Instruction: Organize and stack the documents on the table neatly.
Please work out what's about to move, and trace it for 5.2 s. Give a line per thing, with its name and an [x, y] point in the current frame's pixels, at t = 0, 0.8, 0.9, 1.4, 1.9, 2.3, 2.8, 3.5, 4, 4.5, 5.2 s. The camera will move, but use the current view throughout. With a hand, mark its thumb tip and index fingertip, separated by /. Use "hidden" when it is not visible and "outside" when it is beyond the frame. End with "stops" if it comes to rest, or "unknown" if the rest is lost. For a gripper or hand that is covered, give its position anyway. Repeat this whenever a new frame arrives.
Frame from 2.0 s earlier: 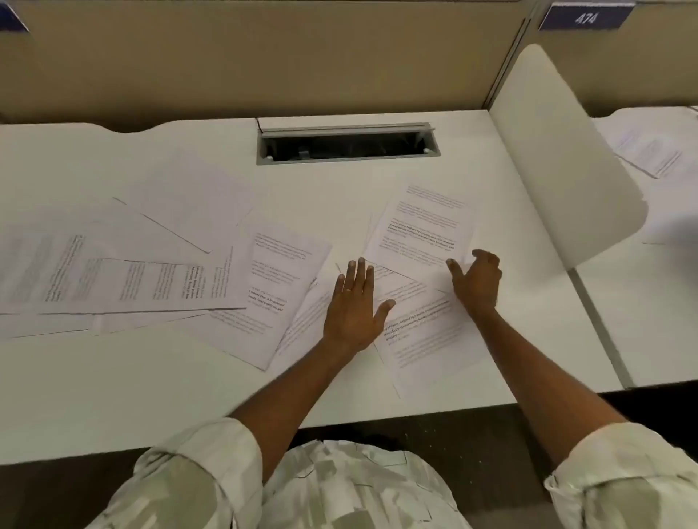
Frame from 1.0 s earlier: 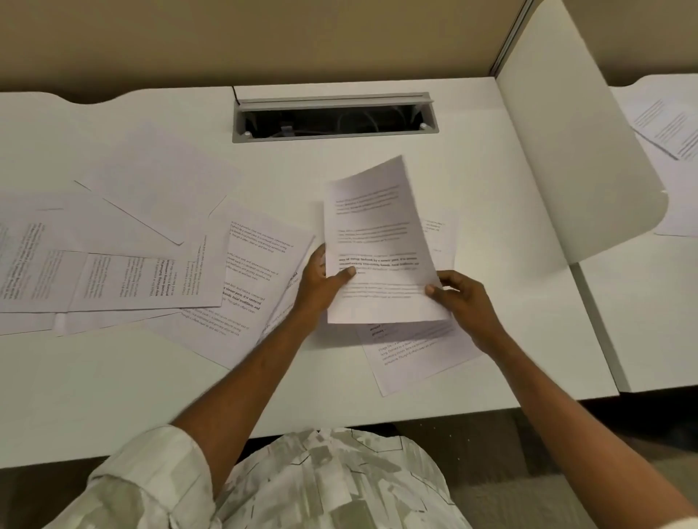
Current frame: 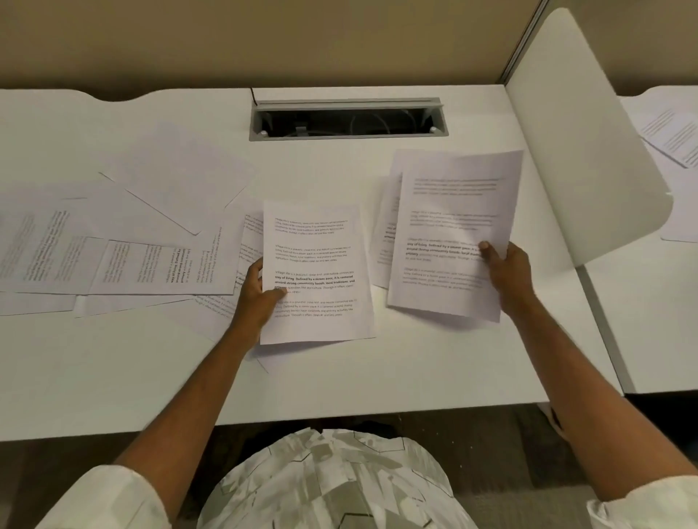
stack of printed documents: [316, 273] [390, 291] [392, 292] [439, 186] [450, 226] [454, 231] [454, 221] [211, 276] [47, 309] [39, 316] [41, 316]
paper sheets with blank backs: [177, 177] [177, 177] [177, 177] [177, 177] [177, 177] [177, 177] [177, 177] [177, 177] [177, 177] [173, 187] [111, 122]
left hand: [285, 290]/[269, 260] [359, 284]/[337, 268] [371, 303]/[345, 270] [375, 231]/[368, 205] [389, 247]/[386, 226] [384, 257]/[384, 241] [375, 266]/[376, 260] [187, 311]/[173, 291] [24, 342]/[9, 321] outside outside
right hand: [483, 243]/[482, 244] [431, 291]/[441, 286] [422, 294]/[432, 288] [458, 238]/[471, 217] [454, 266]/[464, 245] [446, 274]/[456, 252] [435, 278]/[443, 257] [279, 262]/[279, 256] [147, 247]/[152, 209] [154, 231]/[150, 208] [61, 142]/[68, 133]

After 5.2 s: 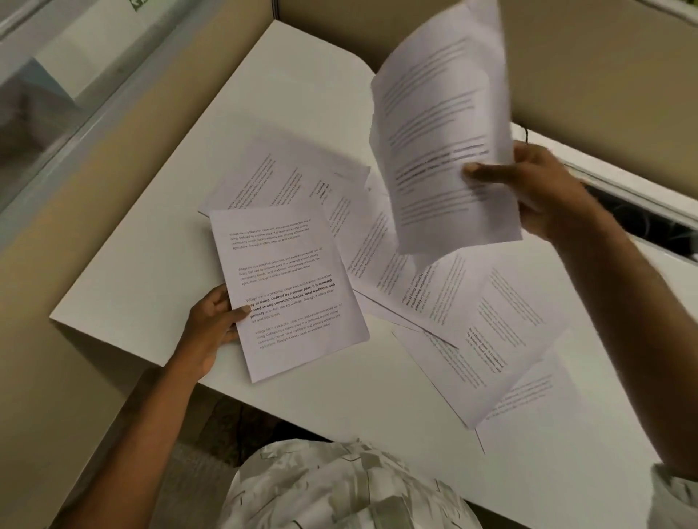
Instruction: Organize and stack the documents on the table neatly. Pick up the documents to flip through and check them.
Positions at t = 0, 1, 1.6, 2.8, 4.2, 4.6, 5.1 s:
stack of printed documents: [289, 287] [283, 292] [260, 305] [365, 299] [395, 381] [388, 372] [251, 304]
paper sheets with blank backs: [445, 136] [396, 255] [362, 279] hidden hidden hidden hidden
left hand: [249, 310]/[246, 285] [253, 316]/[247, 289] [257, 320]/[249, 290] [300, 320]/[295, 296] [334, 432]/[336, 405] [326, 423]/[326, 397] [221, 361]/[216, 345]
right hand: [466, 173]/[460, 159] [417, 284]/[415, 264] [383, 314]/[377, 291] [393, 338]/[413, 302] [437, 439]/[437, 405] [434, 428]/[432, 396] [377, 302]/[373, 293]

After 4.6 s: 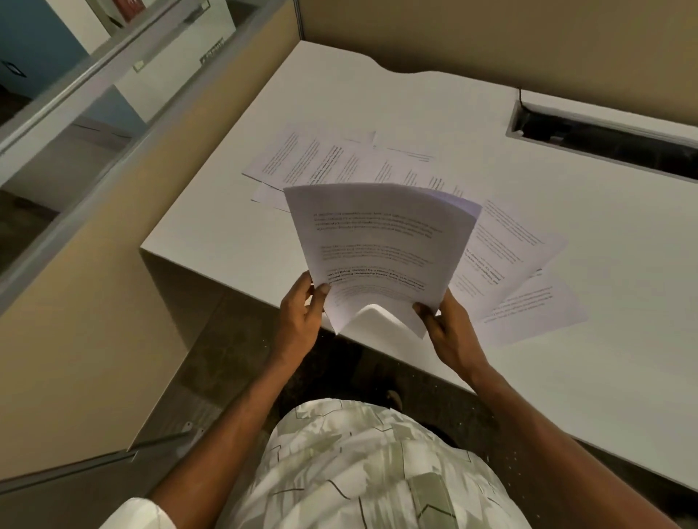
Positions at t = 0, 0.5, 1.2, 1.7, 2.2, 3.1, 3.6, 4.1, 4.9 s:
stack of printed documents: [376, 251] [275, 221] [233, 211] [229, 203] [226, 194] [223, 198] [225, 196] [230, 193] [232, 198]
printed paper sheets: [311, 160] [311, 160] [316, 156] [329, 142] [324, 162] [321, 163] [334, 177] [331, 158] [328, 177]
left hand: [325, 285]/[327, 270] [252, 263]/[249, 252] [209, 243]/[208, 233] [204, 237]/[204, 227] [202, 227]/[203, 219] [201, 228]/[201, 215] stops
right hand: [420, 302]/[419, 280] [373, 214]/[370, 209] [350, 166]/[371, 151] [367, 141]/[382, 128] [356, 187]/[372, 188] [356, 154]/[373, 163] [359, 144]/[381, 121] [362, 114]/[364, 111] [355, 134]/[366, 137]

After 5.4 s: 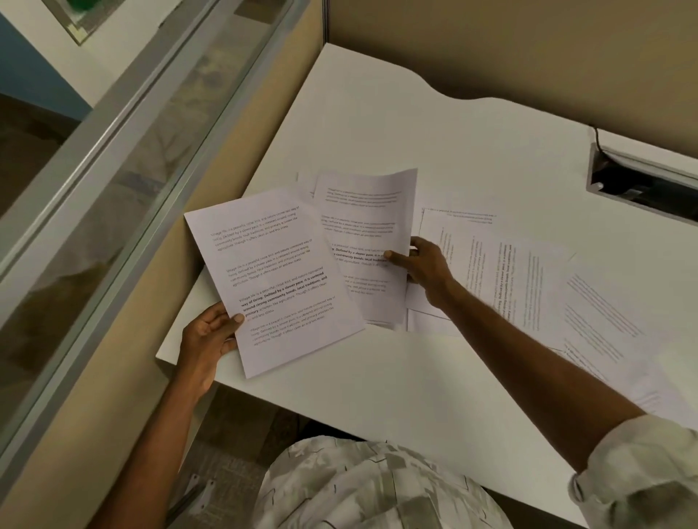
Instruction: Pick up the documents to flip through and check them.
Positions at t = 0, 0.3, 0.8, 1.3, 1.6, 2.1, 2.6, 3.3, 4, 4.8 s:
stack of printed documents: [276, 279] [278, 279] [278, 276] [293, 268] [392, 275] [452, 314] [465, 402] [346, 341] [332, 309] [340, 289]
printed paper sheets: [365, 245] [351, 242] [414, 197] [401, 259] hidden hidden hidden hidden hidden hidden
printed paper sheets: [491, 278] [491, 278] [491, 278] [491, 278] [491, 278] [491, 278] [491, 278] [491, 281] [515, 265] [485, 262]
left hand: [241, 320]/[238, 302] [241, 319]/[239, 301] [243, 321]/[241, 302] [287, 301]/[287, 282] [319, 287]/[330, 273] [397, 351]/[372, 299] [426, 416]/[422, 390] [329, 356]/[322, 341] [316, 323]/[308, 305] [321, 293]/[313, 271]
right hand: [385, 253]/[396, 244] [371, 255]/[379, 251] [444, 226]/[445, 224] [437, 279]/[432, 266] [425, 300]/[436, 271] [489, 354]/[503, 321] [490, 426]/[494, 389] [530, 307]/[573, 292] [538, 317]/[542, 313] [537, 267]/[552, 277]

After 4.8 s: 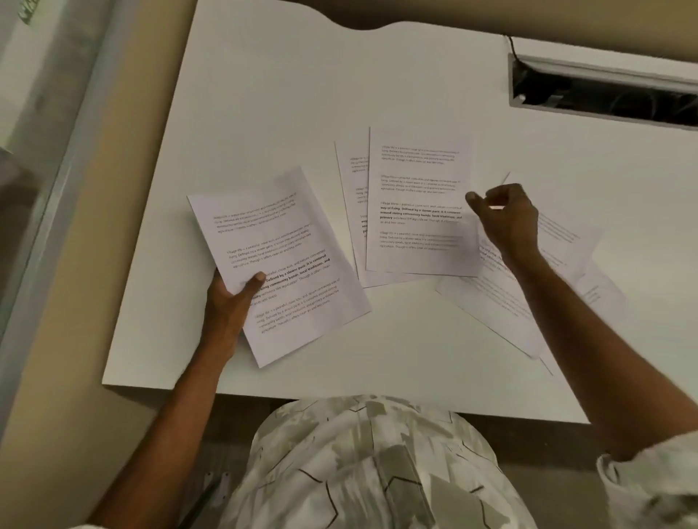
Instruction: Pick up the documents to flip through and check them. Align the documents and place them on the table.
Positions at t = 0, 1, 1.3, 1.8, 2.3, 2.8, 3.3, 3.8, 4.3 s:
stack of printed documents: [280, 265] [285, 267] [291, 269] [259, 279] [338, 246] [371, 219] [376, 244] [377, 238] [392, 236]
printed paper sheets: [421, 203] [392, 206] [413, 148] [341, 237] hidden hidden hidden hidden hidden
left hand: [261, 274]/[246, 254] [239, 281]/[237, 263] [242, 282]/[237, 262] [259, 278]/[256, 261] [285, 241]/[293, 237] [308, 235]/[299, 210] [311, 271]/[295, 244] [311, 272]/[308, 249] [333, 277]/[334, 253]
right hand: [469, 195]/[487, 202] [406, 201]/[435, 186] [438, 151]/[449, 143] [366, 237]/[373, 215] [364, 233]/[383, 203] [394, 240]/[403, 208] [398, 272]/[409, 239] [405, 277]/[408, 253] [428, 288]/[431, 266]

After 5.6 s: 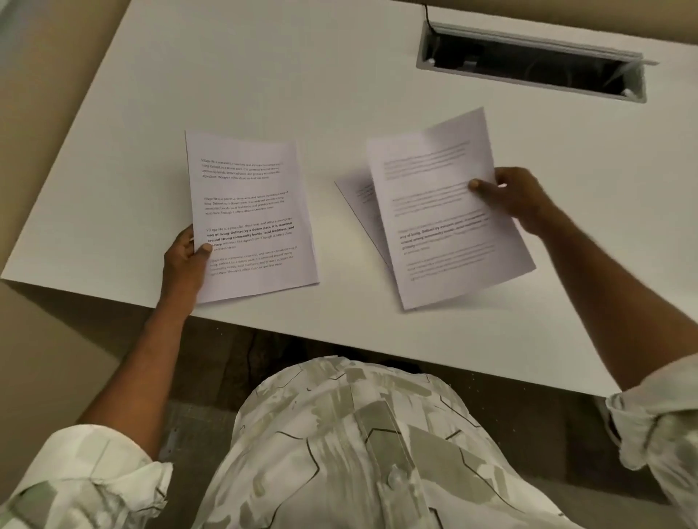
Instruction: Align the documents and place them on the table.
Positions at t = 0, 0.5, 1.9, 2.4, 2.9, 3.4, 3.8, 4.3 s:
stack of printed documents: [251, 218] [256, 220] [284, 37] [288, 120] [325, 154] [301, 137] [329, 156] [340, 201]
printed paper sheet: [445, 209] [424, 226] hidden hidden hidden hidden hidden hidden
left hand: [209, 245]/[206, 222] [215, 245]/[208, 228] [212, 81]/[200, 47] [224, 150]/[219, 120] [267, 182]/[267, 159] [287, 189]/[284, 174] [241, 176]/[220, 152] [256, 196]/[262, 188]
right hand: [471, 183]/[481, 198] [435, 211]/[468, 188] [320, 81]/[347, 60] [312, 147]/[329, 131] [341, 200]/[342, 184] [382, 183]/[390, 190] [385, 202]/[391, 188] [399, 207]/[401, 198]

